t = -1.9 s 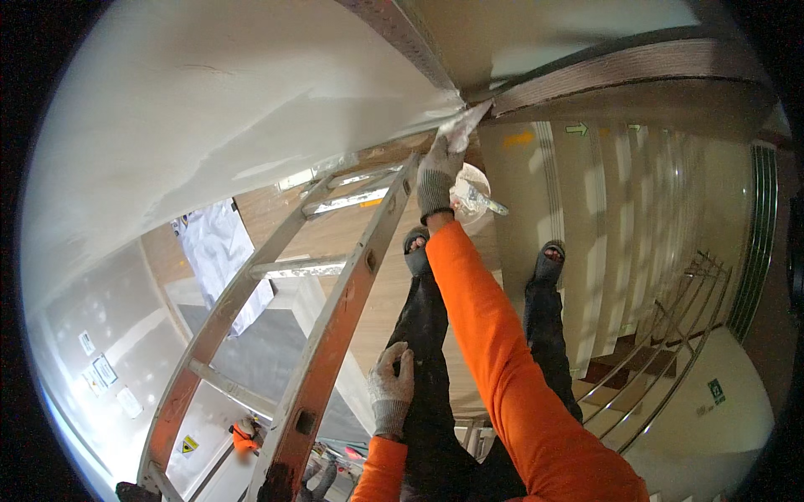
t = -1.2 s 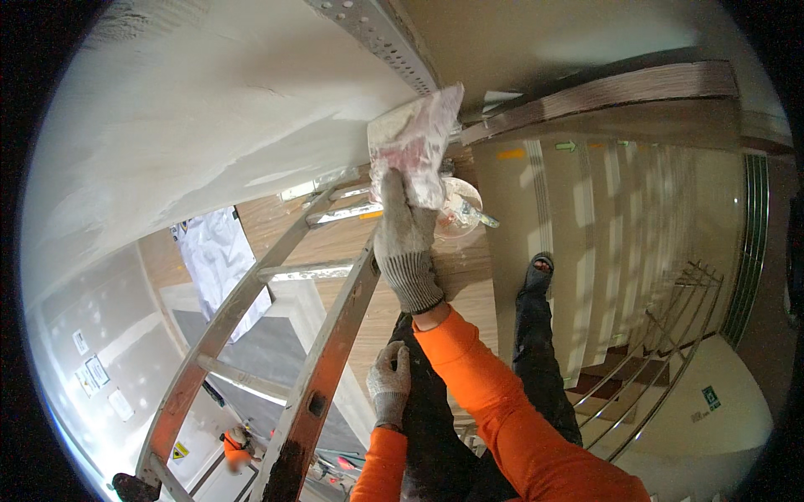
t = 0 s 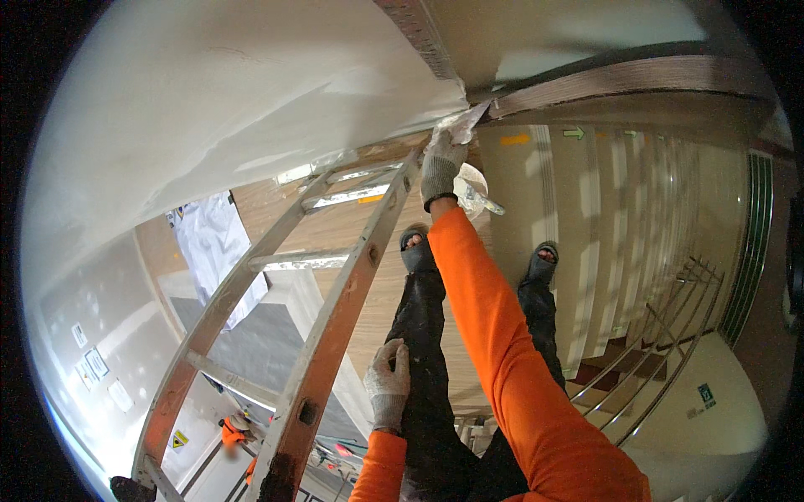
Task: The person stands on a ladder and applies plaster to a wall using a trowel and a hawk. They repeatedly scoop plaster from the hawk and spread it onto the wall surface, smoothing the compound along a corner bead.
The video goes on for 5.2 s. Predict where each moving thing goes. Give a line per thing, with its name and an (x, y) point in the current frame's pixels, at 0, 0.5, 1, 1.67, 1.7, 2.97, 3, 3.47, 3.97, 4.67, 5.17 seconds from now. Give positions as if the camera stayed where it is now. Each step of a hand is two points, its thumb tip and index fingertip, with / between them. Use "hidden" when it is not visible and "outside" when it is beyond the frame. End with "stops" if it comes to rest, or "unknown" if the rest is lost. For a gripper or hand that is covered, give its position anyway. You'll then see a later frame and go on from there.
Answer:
plaster-covered red scraper: (462, 123) (446, 117) (418, 99) (505, 122) (506, 118) (356, 112) (347, 121) (462, 123) (410, 109) (342, 75) (457, 106)
left hand: (402, 347)/(399, 341) (401, 341)/(397, 336) (405, 343)/(400, 339) (404, 343)/(400, 338) (404, 342)/(400, 338) (416, 353)/(407, 351) (414, 352)/(407, 351) (412, 347)/(407, 342) (410, 348)/(407, 343) (408, 369)/(407, 366) (399, 365)/(399, 359)
right hand: (443, 129)/(447, 128) (426, 148)/(437, 133) (380, 116)/(442, 104) (507, 162)/(513, 138) (506, 152)/(510, 132) (325, 138)/(367, 101) (325, 156)/(364, 115) (454, 127)/(452, 127) (385, 163)/(404, 131) (289, 91)/(360, 55) (438, 114)/(451, 108)

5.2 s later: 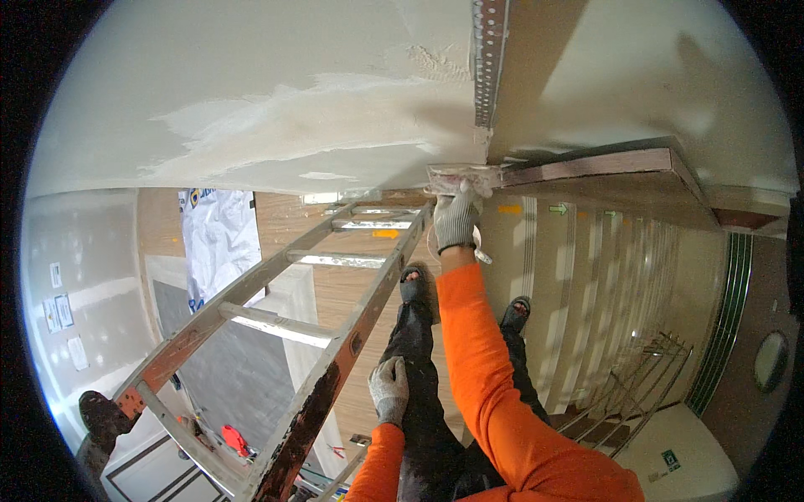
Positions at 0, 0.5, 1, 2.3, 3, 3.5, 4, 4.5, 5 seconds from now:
plaster-covered red scraper: (464, 179) (422, 139) (430, 120) (423, 110) (505, 256) (449, 378) (530, 191) outside (552, 21)
left hand: (400, 362)/(399, 360) (397, 372)/(398, 367) (412, 396)/(408, 385) (407, 384)/(405, 376) (489, 454)/(499, 396) (477, 467)/(508, 465) (708, 276)/(671, 217) (594, 7)/outside (681, 91)/(610, 22)
right hand: (452, 183)/(459, 180) (421, 206)/(439, 168) (392, 127)/(441, 105) (430, 132)/(422, 116) (539, 326)/(565, 227) (581, 404)/(629, 304) (610, 179)/(591, 126) outside (613, 43)/(612, 52)

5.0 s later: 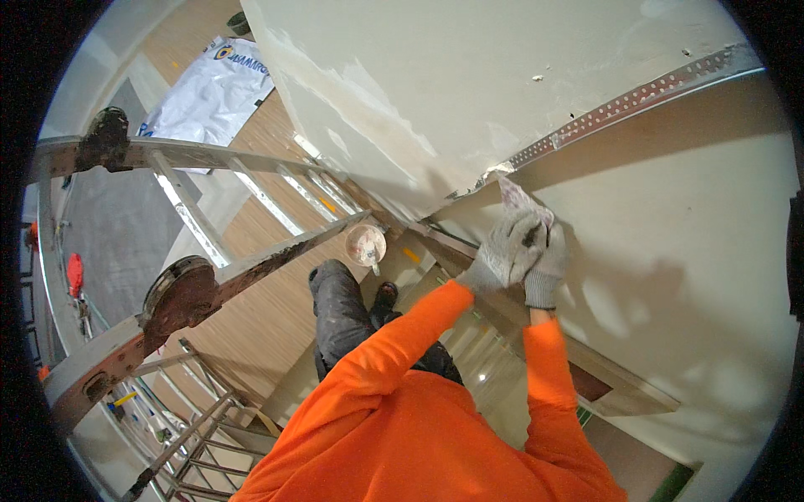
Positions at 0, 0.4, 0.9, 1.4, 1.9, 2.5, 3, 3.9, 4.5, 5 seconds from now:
plaster-covered red scraper: (524, 203) (474, 247) (440, 240) (415, 229) (399, 208) (462, 188) (515, 137) (574, 51) (492, 168) hidden
left hand: (540, 253)/(536, 219) (451, 273)/(451, 264) (397, 267)/(403, 265) (261, 319)/(268, 314) (242, 330)/(246, 325) (268, 317)/(277, 308) (276, 322)/(289, 308) (277, 323)/(290, 311) (286, 321)/(301, 310) (310, 312)/(325, 293)
right hand: (537, 225)/(538, 228) (460, 286)/(479, 266) (424, 259)/(418, 254) (400, 218)/(402, 222) (385, 203)/(387, 201) (444, 183)/(449, 180) (500, 117)/(487, 116) (523, 9)/(561, 35) (495, 156)/(484, 152) unknown

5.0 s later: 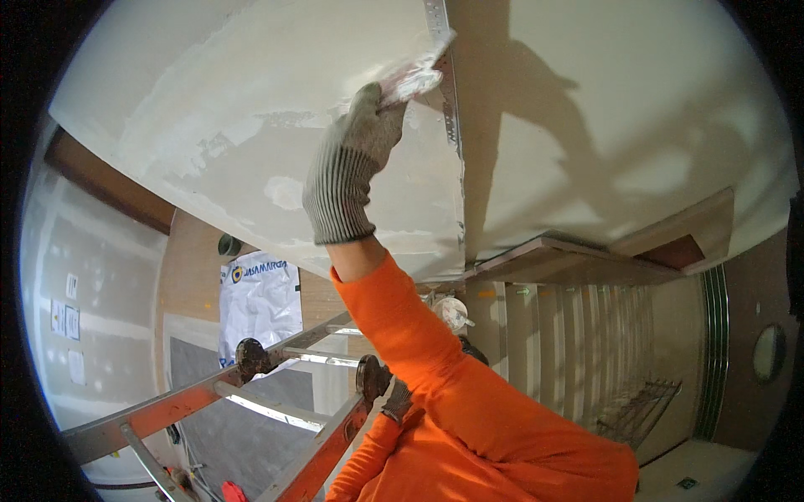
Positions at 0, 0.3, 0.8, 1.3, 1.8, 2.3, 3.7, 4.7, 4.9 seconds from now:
plaster-covered red scraper: (412, 78) (463, 154) (372, 188) (430, 160) (445, 179) (428, 68) (434, 37) outside (445, 11)
left hand: (434, 352)/(436, 340) (430, 361)/(432, 349) (427, 370)/(428, 357) (423, 374)/(426, 364) (423, 363)/(432, 355) (426, 363)/(429, 354) (479, 312)/(481, 306) (473, 313)/(473, 305) (469, 320)/(471, 311)
right hand: (372, 86)/(378, 89) (427, 175)/(461, 167) (360, 216)/(377, 198) (406, 156)/(409, 157) (439, 184)/(436, 181) (385, 59)/(407, 72) (474, 30)/(434, 22) outside (476, 44)/(440, 2)

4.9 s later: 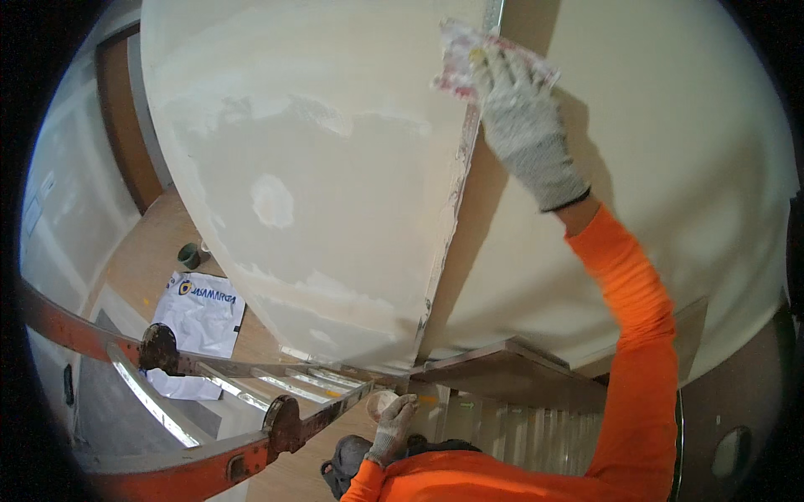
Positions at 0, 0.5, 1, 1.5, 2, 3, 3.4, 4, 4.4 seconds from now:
plaster-covered red scraper: (484, 63) (452, 90) (432, 234) (473, 91) (564, 51) (469, 326) (377, 299) (285, 285) hidden
left hand: (411, 406)/(415, 398) (394, 412)/(397, 405) (416, 407)/(419, 397) (421, 404)/(425, 398) (399, 402)/(405, 393) (413, 456)/(400, 439) (528, 446)/(522, 446) (552, 463)/(556, 456) (563, 472)/(568, 468)
right hand: (500, 100)/(483, 54) (480, 131)/(466, 84) (447, 242)/(438, 207) (492, 126)/(475, 86) (561, 69)/(547, 64) (481, 338)/(474, 331) (378, 319)/(371, 311) (291, 300)/(274, 276) unknown

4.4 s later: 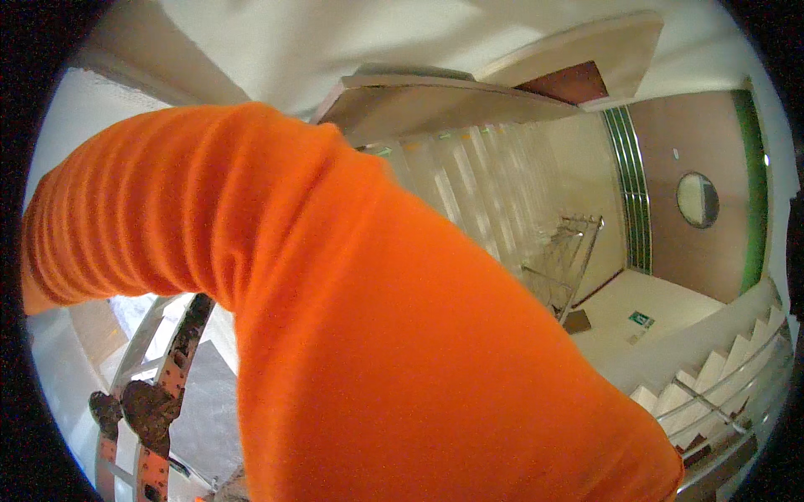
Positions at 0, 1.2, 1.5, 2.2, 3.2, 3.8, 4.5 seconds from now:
left hand: (392, 430)/(402, 422) (433, 402)/(445, 392) (433, 397)/(445, 386) (284, 310)/(290, 306) (257, 289)/(262, 283) (268, 280)/(274, 277) (261, 280)/(265, 276)

